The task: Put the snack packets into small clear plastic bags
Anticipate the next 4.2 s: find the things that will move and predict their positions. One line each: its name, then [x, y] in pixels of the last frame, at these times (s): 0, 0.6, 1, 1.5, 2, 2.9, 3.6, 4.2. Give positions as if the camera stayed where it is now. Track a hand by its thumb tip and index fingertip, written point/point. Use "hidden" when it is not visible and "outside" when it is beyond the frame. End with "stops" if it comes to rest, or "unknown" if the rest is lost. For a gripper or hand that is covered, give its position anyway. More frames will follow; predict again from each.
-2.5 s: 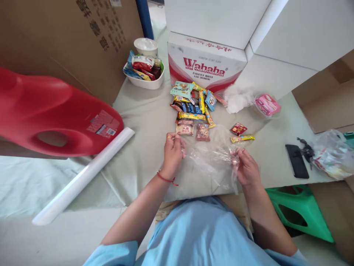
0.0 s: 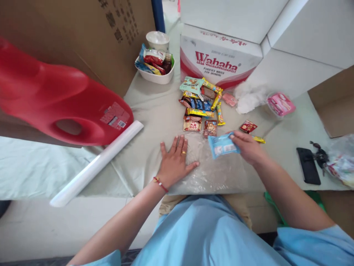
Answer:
clear plastic film: [211, 167] [213, 167] [209, 166] [209, 167] [206, 157] [204, 155] [201, 166] [212, 162]
light blue snack packet: [223, 145] [225, 153] [207, 158] [207, 162] [207, 162] [208, 160] [205, 163] [209, 162]
left hand: [197, 160]/[188, 140] [195, 157]/[189, 140] [187, 156]/[189, 143] [184, 195]/[191, 191] [177, 155]/[174, 154] [205, 169]/[213, 161] [171, 165]/[178, 161] [201, 163]/[204, 162]
right hand: [229, 135]/[227, 139] [223, 159]/[217, 146] [211, 169]/[206, 153] [237, 190]/[231, 187] [233, 145]/[230, 141] [208, 145]/[207, 143] [211, 172]/[198, 171] [215, 181]/[203, 174]

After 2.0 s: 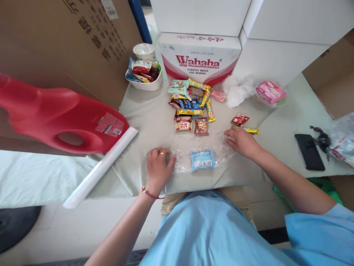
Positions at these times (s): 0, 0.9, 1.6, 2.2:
clear plastic film: [200, 154] [197, 152] [194, 163] [203, 158]
left hand: [171, 155]/[169, 154] [199, 166]/[206, 157] [163, 164]/[171, 160] [191, 160]/[194, 158]
right hand: [225, 139]/[222, 136] [199, 142]/[198, 140] [204, 168]/[192, 168] [207, 175]/[195, 170]

